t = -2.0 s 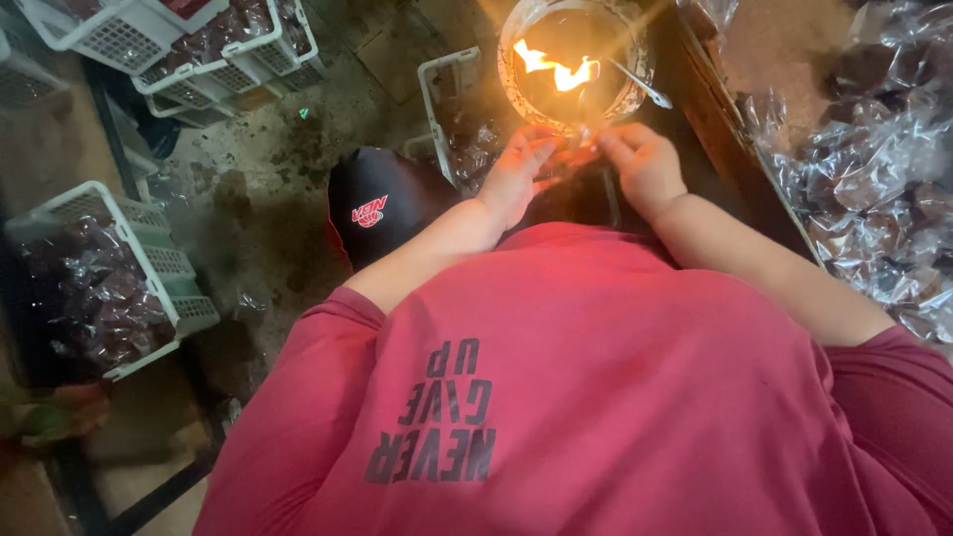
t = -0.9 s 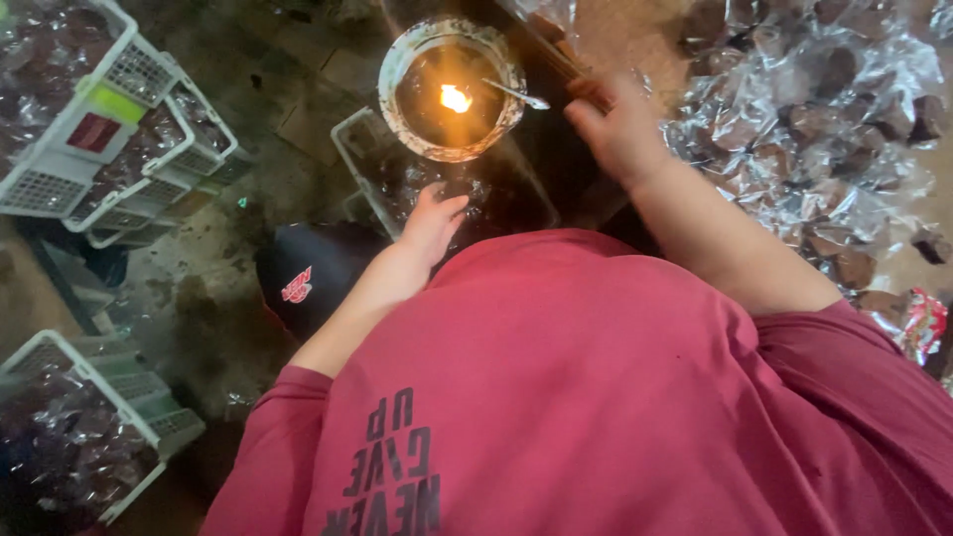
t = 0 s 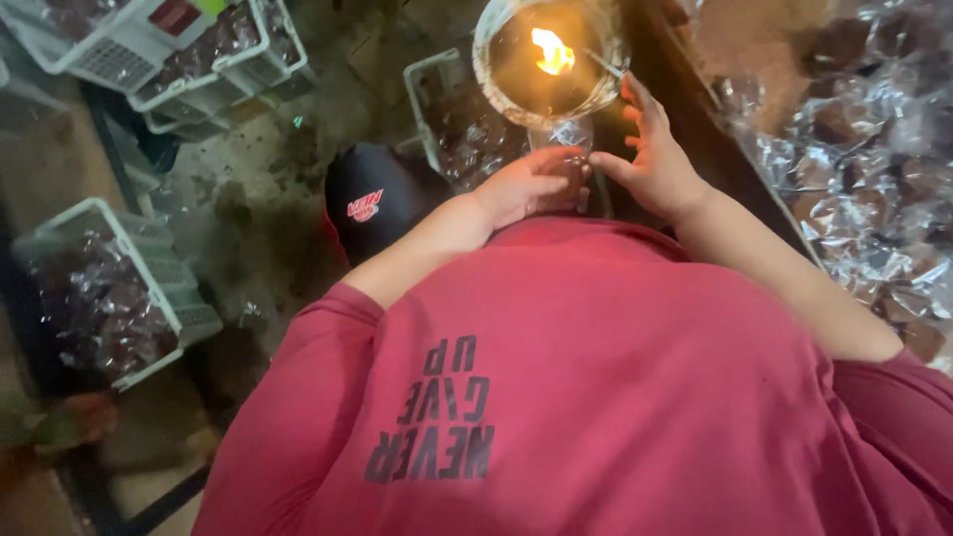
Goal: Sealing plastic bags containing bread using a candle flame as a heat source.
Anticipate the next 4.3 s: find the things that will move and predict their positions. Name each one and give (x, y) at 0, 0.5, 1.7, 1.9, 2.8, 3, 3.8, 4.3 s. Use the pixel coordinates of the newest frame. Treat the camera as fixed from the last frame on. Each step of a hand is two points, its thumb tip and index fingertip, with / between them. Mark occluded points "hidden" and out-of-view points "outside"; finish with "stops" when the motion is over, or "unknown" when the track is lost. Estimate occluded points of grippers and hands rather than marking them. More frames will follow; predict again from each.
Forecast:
bread in clear plastic bag: (561, 161) (554, 174) (550, 190) hidden hidden hidden hidden hidden
bread in clear plastic bag: hidden hidden hidden hidden (568, 179) (555, 158) (561, 165) (554, 178)
left hand: (567, 183)/(580, 151) (554, 163)/(556, 153) (540, 197)/(551, 178) (520, 162)/(499, 147) (565, 186)/(569, 159) (551, 172)/(553, 136) (555, 173)/(554, 161) (550, 159)/(548, 152)
right hand: (593, 159)/(631, 77) (565, 145)/(565, 137) (588, 141)/(590, 135) (666, 100)/(672, 75) (581, 165)/(587, 135) (616, 124)/(611, 136) (595, 146)/(612, 90) (536, 152)/(540, 156)

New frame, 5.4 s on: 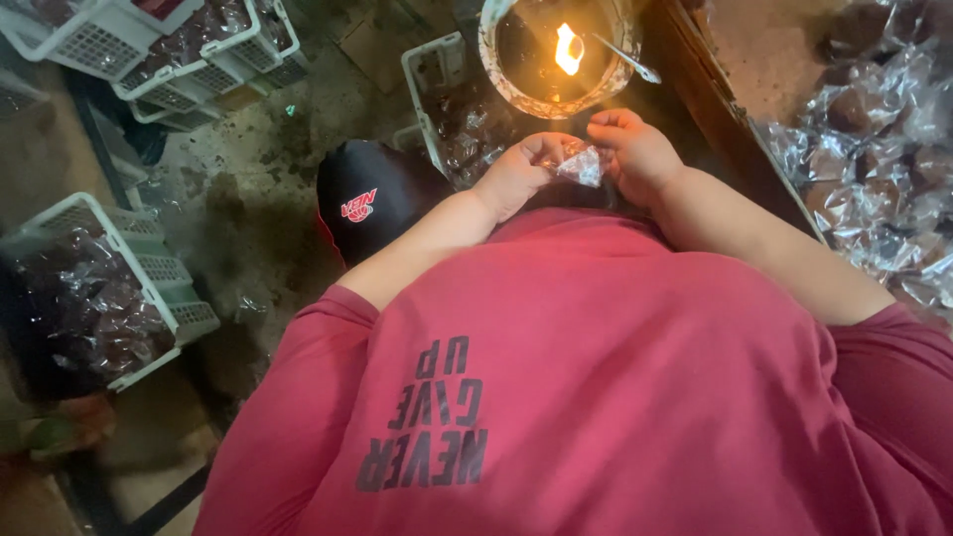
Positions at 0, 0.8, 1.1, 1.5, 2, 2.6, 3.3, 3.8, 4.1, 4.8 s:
bread in clear plastic bag: hidden (848, 80) (877, 63) (599, 129) (563, 168) (567, 134) (571, 175) hidden hidden hidden
bread in clear plastic bag: hidden hidden hidden hidden hidden hidden hidden (864, 29) (884, 28) (566, 166)
left hand: (573, 174)/(565, 164) (547, 167)/(547, 156) (555, 163)/(555, 151) (563, 163)/(568, 122) (564, 159)/(564, 157) (524, 113)/(519, 117) (566, 181)/(569, 161) (546, 158)/(534, 145) (557, 154)/(553, 145) (562, 152)/(567, 150)
right hand: (586, 128)/(596, 121) (809, 103)/(886, 46) (882, 56)/(912, 17) (619, 149)/(618, 94) (570, 133)/(574, 137) (570, 115)/(576, 121) (568, 164)/(581, 138) (799, 58)/(845, 29) (844, 36)/outside (572, 135)/(576, 159)

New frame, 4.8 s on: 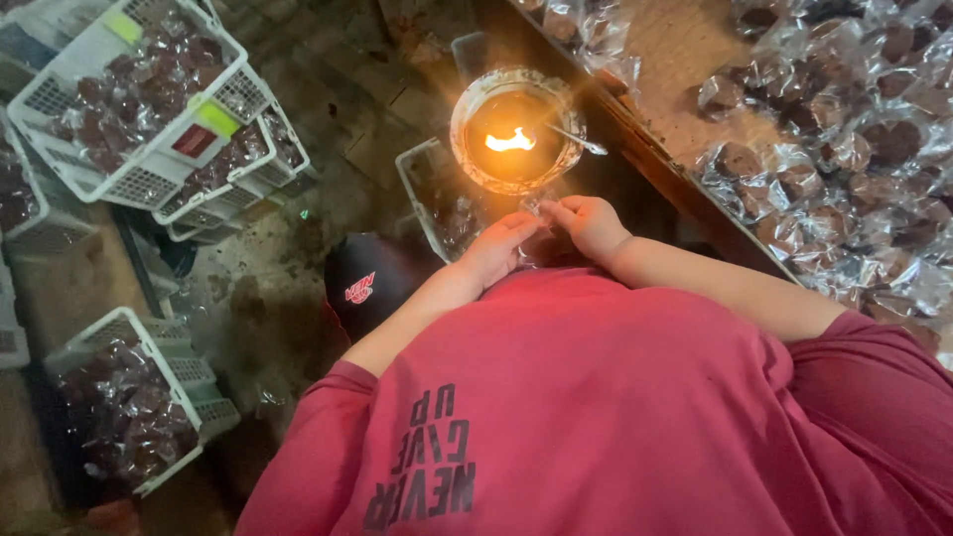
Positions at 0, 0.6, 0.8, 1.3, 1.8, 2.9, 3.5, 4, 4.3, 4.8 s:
bread in clear plastic bag: (542, 235) (546, 206) (547, 175) (545, 229) (526, 232) hidden hidden hidden hidden hidden
bread in clear plastic bag: hidden hidden hidden hidden hidden (545, 229) (530, 237) (526, 236) (552, 186) (540, 219)
left hand: (537, 224)/(541, 222) (504, 197)/(505, 200) (514, 201)/(515, 196) (539, 239)/(535, 215) (536, 238)/(524, 241) (545, 231)/(544, 205) (516, 204)/(522, 210) (510, 199)/(512, 202) (509, 202)/(511, 205) (529, 233)/(531, 207)
right hand: (541, 209)/(550, 228) (542, 187)/(547, 190) (550, 164)/(553, 167) (533, 207)/(548, 218) (560, 190)/(562, 179) (536, 223)/(541, 193) (540, 213)/(544, 228) (526, 222)/(534, 222) (545, 163)/(554, 165) (536, 197)/(545, 209)

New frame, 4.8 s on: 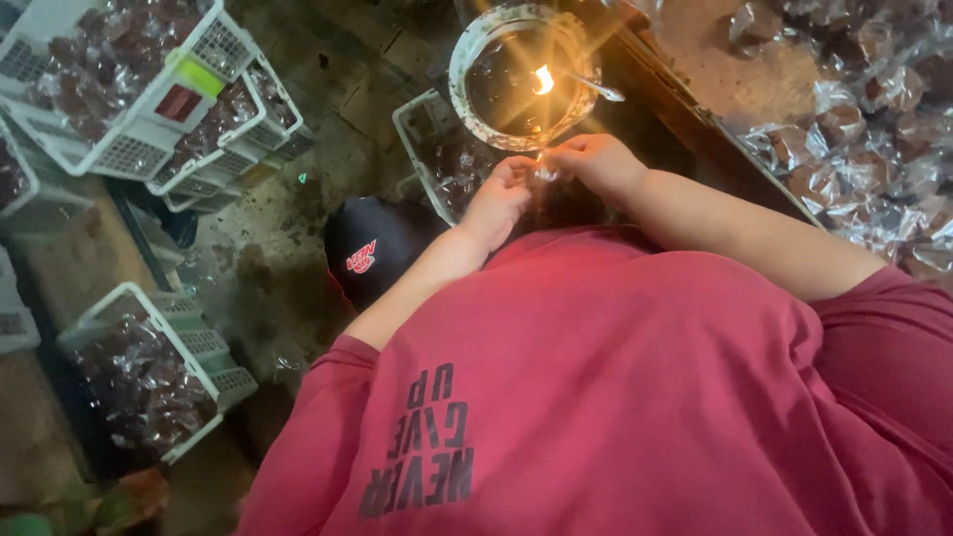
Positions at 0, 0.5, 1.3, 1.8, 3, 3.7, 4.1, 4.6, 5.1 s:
bread in clear plastic bag: hidden hidden (883, 47) (625, 107) (558, 159) (551, 199) hidden hidden hidden
bread in clear plastic bag: hidden hidden hidden hidden hidden hidden hidden (800, 44) (548, 181)
left hand: (534, 194)/(536, 166) (509, 184)/(483, 185) (544, 187)/(540, 183) (544, 186)/(550, 160) (508, 160)/(511, 160) (543, 201)/(534, 184) (528, 195)/(516, 175) (550, 188)/(549, 176) (546, 192)/(541, 171)
right hand: (541, 154)/(551, 167) (675, 85)/(682, 78) (854, 42)/(869, 31) (637, 117)/(662, 48) (538, 140)/(549, 146) (552, 176)/(555, 161) (723, 61)/(735, 36) (839, 12)/(811, 13) (600, 116)/(604, 116)

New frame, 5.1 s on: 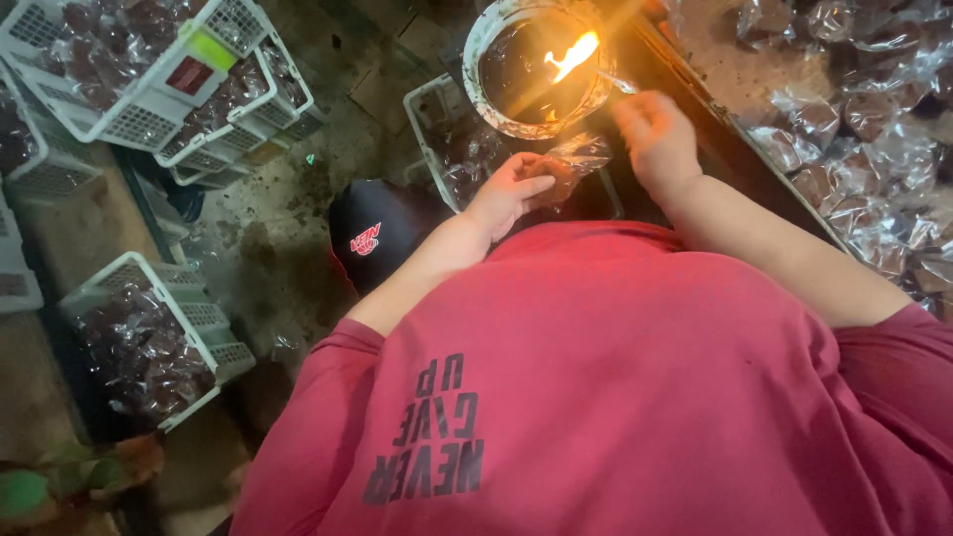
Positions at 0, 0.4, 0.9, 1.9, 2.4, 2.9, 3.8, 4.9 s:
bunch of bagged breads: hidden hidden hidden hidden (880, 229) (927, 191) (812, 68) (723, 65)
left hand: (554, 182)/(550, 160) (559, 182)/(551, 145) (555, 173)/(556, 169) (557, 182)/(550, 153) (531, 195)/(525, 175) (524, 177)/(525, 167) (550, 177)/(550, 171) (565, 182)/(567, 153)
right hand: (614, 107)/(618, 108) (578, 148)/(588, 157) (568, 161)/(571, 169) (551, 149)/(568, 155) (608, 122)/(610, 104) (904, 214)/outside (775, 99)/(800, 46) (574, 131)/(603, 130)

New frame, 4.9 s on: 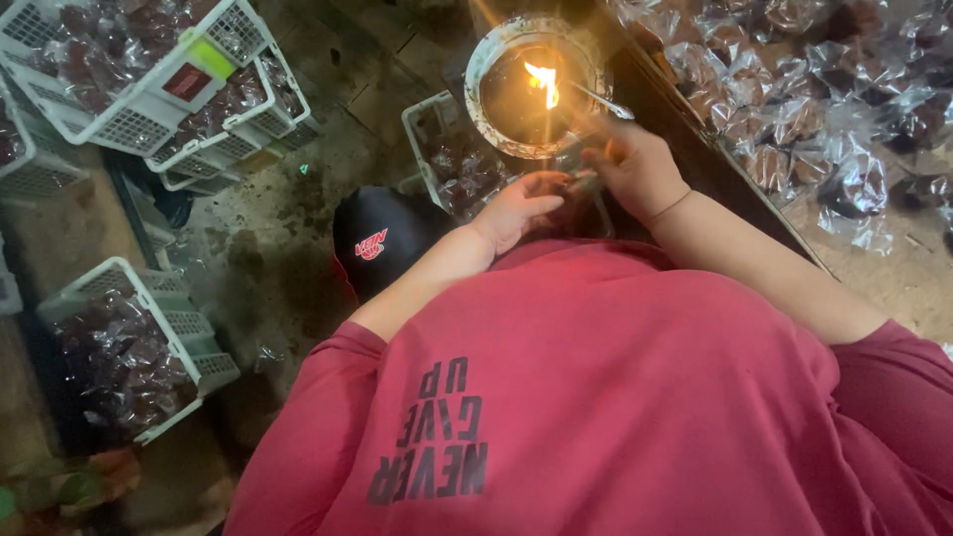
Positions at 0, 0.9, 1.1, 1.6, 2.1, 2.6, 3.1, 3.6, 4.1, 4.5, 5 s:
bread in clear plastic bag: (563, 194) (568, 173) (572, 153) (555, 198) hidden hidden hidden hidden hidden hidden hidden
bread in clear plastic bag: hidden hidden hidden hidden (691, 77) (556, 182) (553, 198) (558, 204) (572, 161) (560, 162) (547, 213)
left hand: (562, 202)/(564, 173) (520, 160)/(517, 160) (536, 169)/(535, 163) (543, 200)/(545, 182) (549, 200)/(537, 187) (569, 205)/(564, 164) (556, 194)/(555, 176) (554, 187)/(555, 186) (503, 157)/(509, 159) (549, 192)/(550, 176) (539, 223)/(547, 201)
right hand: (573, 153)/(600, 153) (570, 156)/(572, 162) (566, 121)/(570, 133) (553, 180)/(567, 169) (683, 91)/(700, 63) (574, 167)/(577, 159) (568, 192)/(565, 177) (559, 179)/(569, 162) (567, 136)/(574, 142) (554, 137)/(581, 167) (596, 137)/(595, 130)

